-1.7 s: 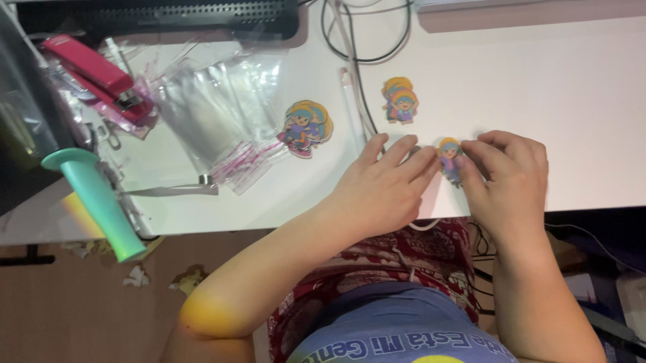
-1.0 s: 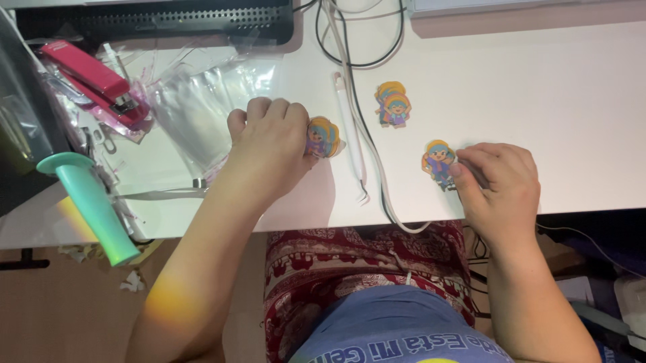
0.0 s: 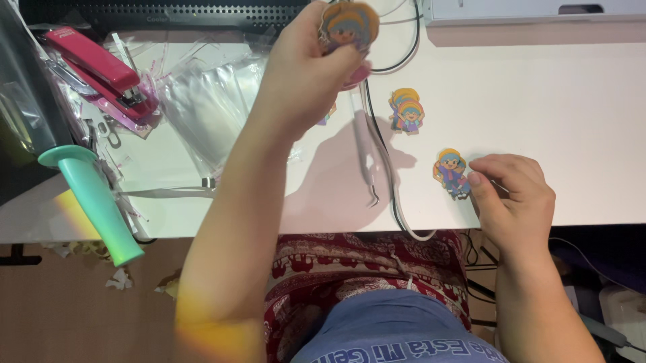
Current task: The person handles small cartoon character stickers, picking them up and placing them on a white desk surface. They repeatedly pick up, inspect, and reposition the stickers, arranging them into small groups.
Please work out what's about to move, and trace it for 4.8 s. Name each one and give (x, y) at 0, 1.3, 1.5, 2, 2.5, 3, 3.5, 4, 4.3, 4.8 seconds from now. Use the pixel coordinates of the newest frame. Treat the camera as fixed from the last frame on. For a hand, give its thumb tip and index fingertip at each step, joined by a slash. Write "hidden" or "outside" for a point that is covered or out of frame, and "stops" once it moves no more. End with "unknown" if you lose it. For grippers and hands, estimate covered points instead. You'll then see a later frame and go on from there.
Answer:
stack of large white-bordered cartoon stickers: (347, 32) (384, 91) (384, 93) (392, 94) (392, 94) (395, 102) (383, 91) (395, 100) (402, 111) (421, 119)
left hand: (350, 52)/(363, 29) (399, 99)/(402, 84) (397, 107)/(403, 84) (398, 98)/(404, 90) (399, 98)/(404, 86) (408, 106)/(414, 92) (392, 87)/(398, 86) (396, 108)/(408, 97) (409, 119)/(417, 107) (415, 123)/(427, 92)
right hand: (473, 172)/(474, 167) (418, 100)/(430, 83) (402, 92)/(411, 90) (420, 95)/(424, 97) (434, 95)/(445, 78) (435, 94)/(442, 90) (481, 166)/(474, 169) (482, 154)/(493, 131) (423, 121)/(443, 86) (425, 123)/(426, 111)

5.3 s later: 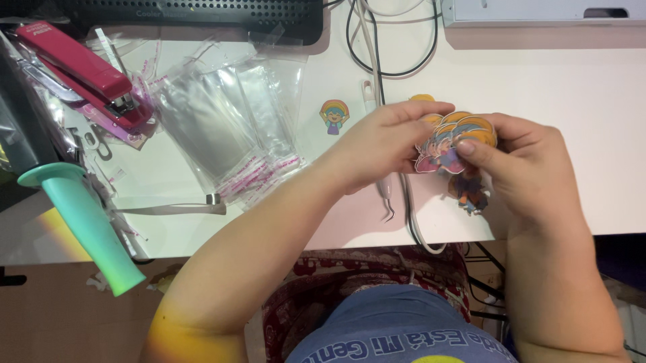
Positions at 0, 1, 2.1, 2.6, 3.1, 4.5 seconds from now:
stack of large white-bordered cartoon stickers: (452, 141) (337, 184) (328, 180) stops
bunch of small cartoon stickers: (467, 190) hidden (467, 194) (488, 217) (434, 173) (449, 193)
small sticker of a character with raised arms: (334, 116) (334, 116) (526, 183) stops
left hand: (427, 129)/(455, 112) (330, 182)/(321, 158) (443, 253)/(446, 245) (459, 260)/(464, 253) (431, 163)/(449, 163) (457, 196)/(457, 187)
right hand: (457, 144)/(451, 131) (336, 131)/(350, 114) (441, 252)/(458, 208) (505, 225)/(495, 214) (427, 222)/(431, 191) (474, 181)/(468, 185)

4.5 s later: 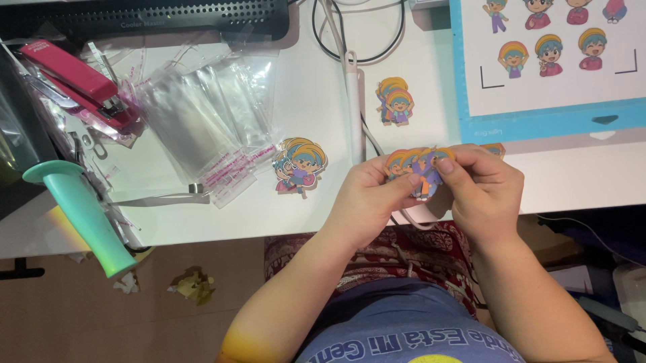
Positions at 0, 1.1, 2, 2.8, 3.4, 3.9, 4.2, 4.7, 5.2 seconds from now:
bunch of small cartoon stickers: (418, 171) (401, 161) (400, 166) (386, 156) (402, 164) (411, 176) (397, 159) (410, 175) (398, 166)
left hand: (423, 173)/(426, 165) (393, 163)/(407, 150) (410, 167)/(409, 139) (363, 153)/(388, 134) (396, 162)/(416, 155) (416, 180)/(424, 150) (385, 155)/(411, 150) (419, 180)/(418, 145) (397, 157)/(412, 143)
right hand: (443, 158)/(439, 163) (442, 182)/(444, 173) (458, 163)/(458, 160) (450, 199)/(452, 190) (460, 195)/(455, 175) (434, 176)/(442, 168) (445, 178)/(458, 159) (437, 176)/(449, 166) (462, 162)/(454, 167)

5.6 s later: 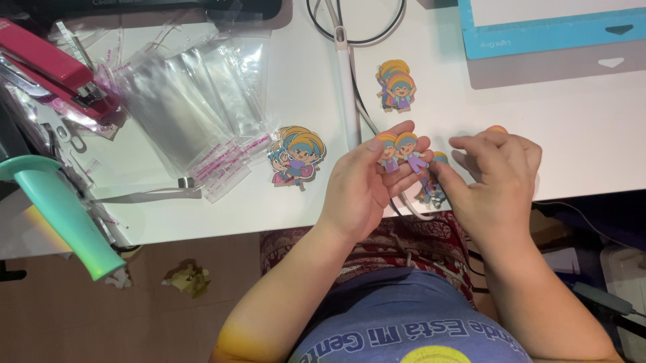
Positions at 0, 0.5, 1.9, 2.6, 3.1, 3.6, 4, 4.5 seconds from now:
bunch of small cartoon stickers: (400, 152) (436, 183) (442, 186) (451, 173) (458, 163) (455, 158) (453, 159) (456, 164)
left hand: (380, 141)/(410, 128) (404, 150)/(414, 129) (434, 174)/(435, 137) (437, 180)/(459, 157) (462, 153)/(453, 121) (442, 138)/(450, 116) (441, 140)/(448, 116) (446, 151)/(457, 116)
right hand: (439, 162)/(453, 141) (439, 160)/(447, 156) (446, 212)/(456, 190) (433, 206)/(437, 193) (462, 161)/(477, 134) (474, 152)/(483, 129) (463, 159)/(478, 128) (464, 157)/(477, 129)

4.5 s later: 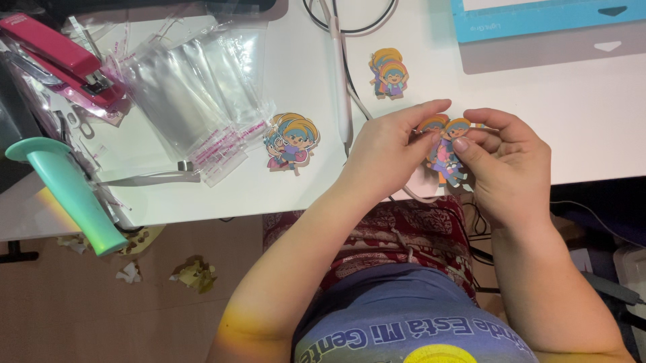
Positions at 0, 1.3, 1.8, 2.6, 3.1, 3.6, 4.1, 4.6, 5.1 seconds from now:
bunch of small cartoon stickers: (446, 149) (445, 146) (445, 144) (447, 139) (447, 138) (450, 140) (484, 132) (492, 130) (480, 137)
left hand: (436, 136)/(447, 102) (429, 134)/(442, 103) (426, 132)/(437, 88) (422, 125)/(430, 87) (416, 129)/(429, 88) (420, 125)/(426, 88) (422, 118)/(426, 107) (409, 138)/(410, 146) (451, 148)/(435, 104)
right hand: (455, 143)/(468, 116) (457, 140)/(474, 113) (458, 138)/(472, 115) (464, 135)/(479, 116) (461, 140)/(480, 114) (457, 144)/(473, 114) (481, 135)/(507, 115) (490, 133)/(517, 117) (472, 146)/(499, 123)

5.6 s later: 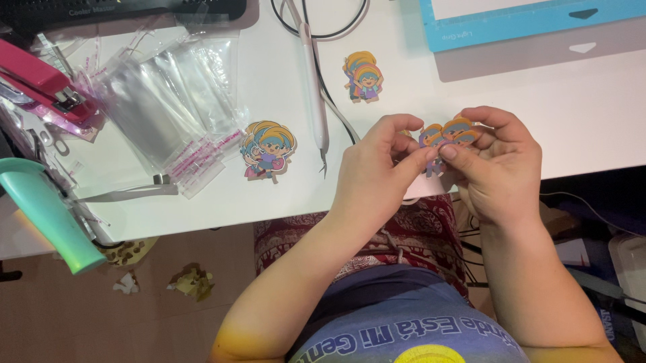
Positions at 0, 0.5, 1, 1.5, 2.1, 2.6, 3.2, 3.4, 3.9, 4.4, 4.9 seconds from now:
bunch of small cartoon stickers: (446, 141) (465, 133) (465, 132) (450, 139) (465, 129) (462, 132) (470, 130) (473, 129) (472, 129) (430, 157) (408, 145)
left hand: (432, 151)/(421, 129) (405, 143)/(411, 135) (393, 146)/(393, 151) (428, 150)/(429, 113) (400, 140)/(407, 127) (392, 141)/(392, 139) (416, 142)/(417, 126) (397, 155)/(407, 109) (402, 154)/(403, 146) (431, 148)/(433, 131) (402, 145)/(397, 140)
right hand: (444, 150)/(466, 115) (457, 135)/(481, 112) (456, 136)/(480, 113) (443, 148)/(462, 114) (460, 132)/(483, 109) (459, 135)/(483, 112) (455, 136)/(470, 112) (461, 132)/(478, 109) (462, 130)/(478, 109) (445, 161)/(455, 150) (509, 165)/(538, 145)

